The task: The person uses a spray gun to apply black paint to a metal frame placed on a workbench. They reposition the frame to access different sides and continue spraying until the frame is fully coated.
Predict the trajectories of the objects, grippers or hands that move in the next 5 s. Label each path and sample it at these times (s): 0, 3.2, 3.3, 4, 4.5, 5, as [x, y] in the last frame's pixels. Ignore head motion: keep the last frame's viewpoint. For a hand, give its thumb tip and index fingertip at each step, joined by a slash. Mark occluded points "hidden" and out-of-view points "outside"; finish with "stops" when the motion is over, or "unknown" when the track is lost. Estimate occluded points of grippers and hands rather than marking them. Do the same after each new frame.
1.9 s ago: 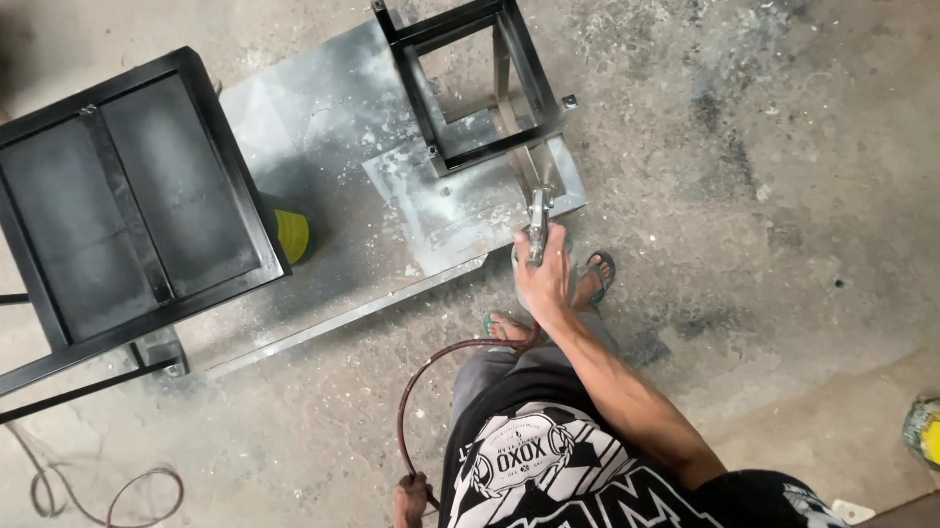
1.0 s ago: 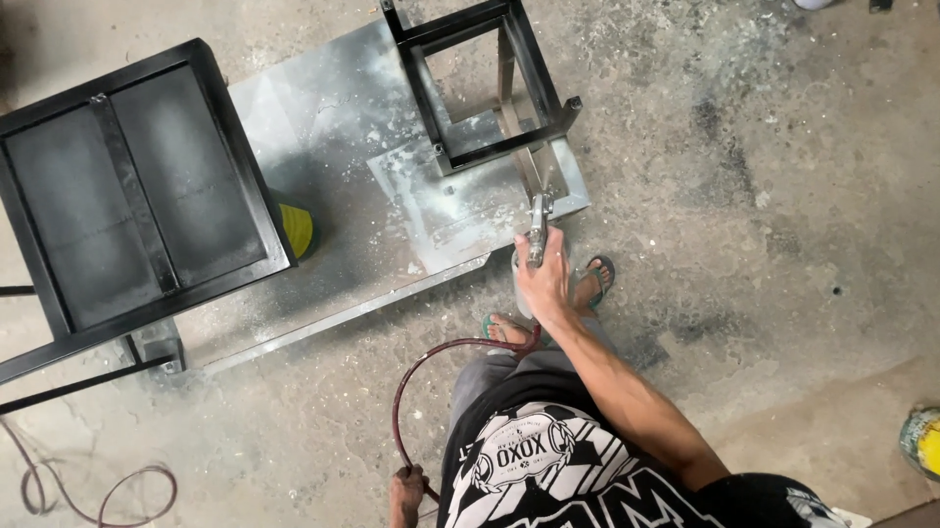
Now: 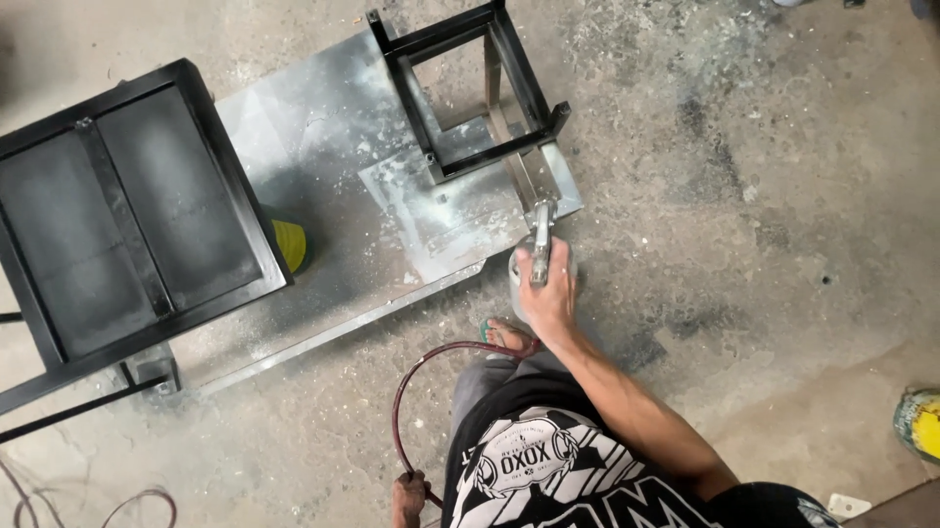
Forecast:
silver spray gun with paint cup: [539, 258] [506, 176] [513, 192] [547, 280] [575, 306] [538, 290]
red air hose: [421, 359] [400, 328] [405, 328] [416, 344] [434, 369] [463, 382]
left hand: [421, 471]/[427, 481] [383, 436]/[380, 442] [387, 436]/[383, 443] [397, 448]/[399, 462] [417, 473]/[421, 485] [479, 492]/[481, 499]
right hand: [524, 253]/[541, 247] [488, 162]/[505, 167] [502, 179]/[513, 186] [550, 262]/[555, 257] [575, 284]/[579, 283] [525, 287]/[529, 281]

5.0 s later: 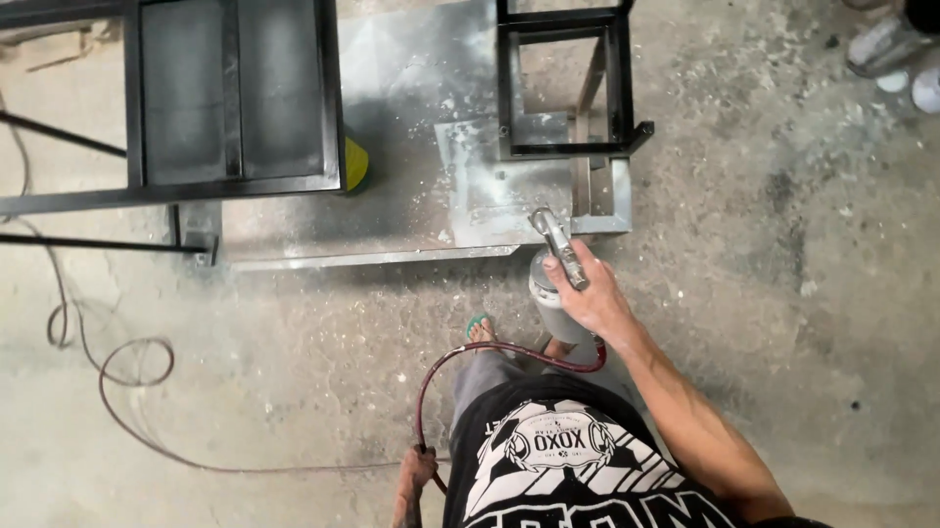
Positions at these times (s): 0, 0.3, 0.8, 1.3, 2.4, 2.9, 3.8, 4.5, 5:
silver spray gun with paint cup: [558, 273] [568, 259] [574, 224] [528, 79] [652, 42] [769, 67] [841, 286] [734, 311] [908, 242]
red air hose: [458, 349] [475, 356] [487, 348] [472, 276] [511, 255] [562, 277] [615, 372] [653, 409] [769, 343]
left hand: [436, 451]/[435, 458] [461, 455]/[460, 467] [467, 441]/[466, 447] [438, 377]/[446, 374] [449, 351]/[454, 348] [506, 363]/[505, 369] [552, 422]/[551, 422] [608, 465]/[605, 463] [706, 368]/[697, 369]
right hand: [548, 265]/[553, 263] [552, 246]/[564, 241] [559, 194]/[570, 197] [521, 26]/[529, 43] outside/[665, 13] outside/[775, 52] [861, 237]/[834, 270] [758, 309]/[728, 300] [927, 245]/[906, 241]

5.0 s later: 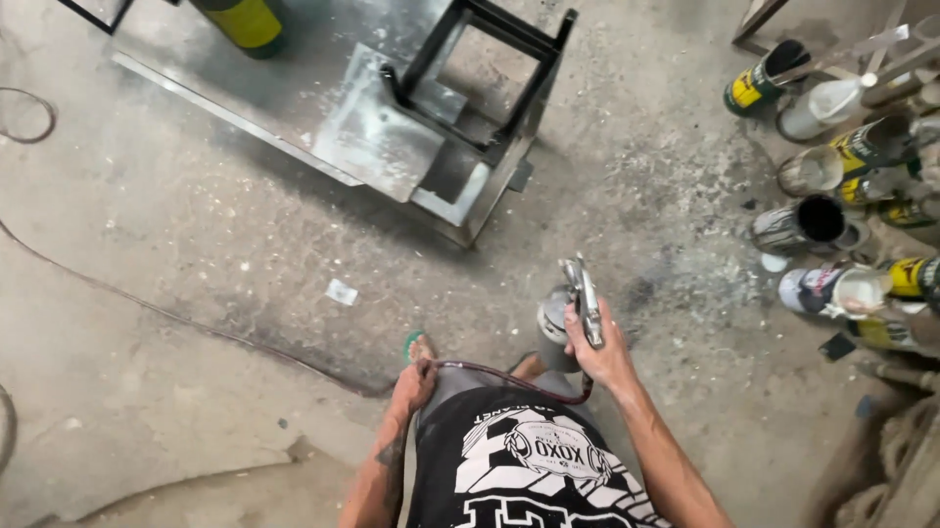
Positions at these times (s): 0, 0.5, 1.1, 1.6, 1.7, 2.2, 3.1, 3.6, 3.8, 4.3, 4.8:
silver spray gun with paint cup: [568, 312] [662, 262] [650, 207] [628, 196] [630, 188] [636, 190] stops
red air hose: [485, 370] [520, 290] [527, 247] [534, 232] [535, 226] stops
left hand: [435, 367]/[435, 369] [551, 335]/[543, 336] [627, 301]/[595, 294] [626, 272]/[575, 270] [624, 266]/[575, 265] [627, 253]/[579, 260] [627, 250]/[580, 258] [631, 247]/[586, 253] [632, 254]/[586, 260] [626, 276]/[582, 283] [603, 242]/[566, 254]
right hand: [565, 313]/[570, 312] [650, 272]/[682, 250] [664, 188]/[654, 198] [640, 198]/[638, 191] [638, 189]/[639, 185] [646, 189]/[647, 185] [647, 192]/[649, 192] [659, 174]/[659, 183] [680, 163]/[677, 176] [698, 162]/[702, 174] [643, 188]/[667, 185]

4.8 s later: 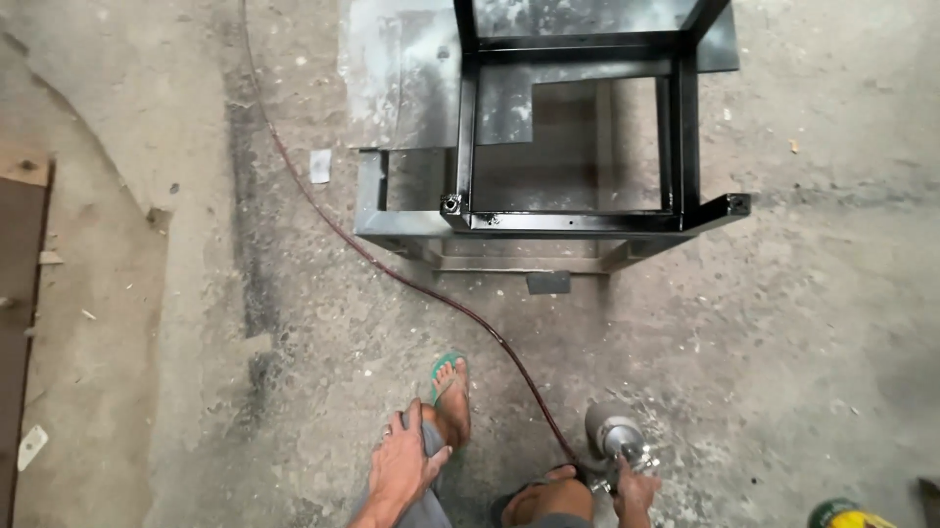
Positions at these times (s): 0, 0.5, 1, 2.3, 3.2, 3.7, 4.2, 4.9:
silver spray gun with paint cup: [621, 441] [615, 435] [565, 442] [663, 75] [691, 91] [652, 111] [573, 131] [544, 289]
red air hose: [499, 339] [469, 364] [388, 396] [421, 375] [453, 369] [376, 372] [298, 349] [298, 357]
left hand: [449, 447]/[416, 402] [518, 508]/[513, 460] outside/[568, 468] [538, 411]/[529, 406] [585, 398]/[573, 391] [482, 421]/[471, 420] [386, 400]/[388, 395] [366, 447]/[372, 440]
right hand: [618, 449]/[642, 479] [622, 462]/[633, 460] [593, 485]/[602, 484] outside/[689, 16] outside/[715, 7] [611, 60]/[631, 93] [544, 69]/[581, 114] [503, 247]/[529, 302]

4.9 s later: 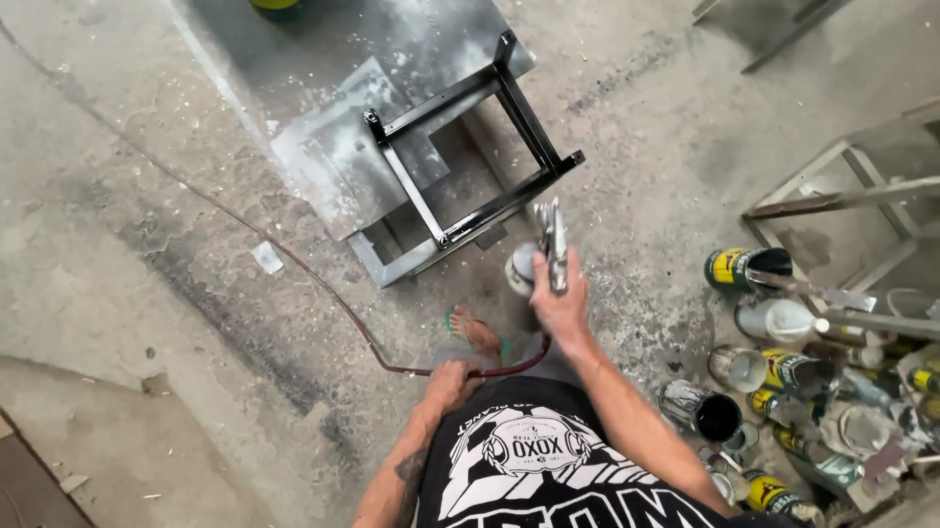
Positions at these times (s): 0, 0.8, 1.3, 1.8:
silver spray gun with paint cup: [540, 258] [597, 353] [618, 358] [565, 397]
red air hose: [408, 370] [483, 410] [498, 432] [492, 445]
left hand: [484, 379]/[482, 376] [557, 427]/[548, 421] [573, 441]/[563, 435] [544, 462]/[536, 456]
right hand: [523, 254]/[537, 265] [608, 321]/[609, 371] [626, 322]/[609, 342] [560, 396]/[565, 381]

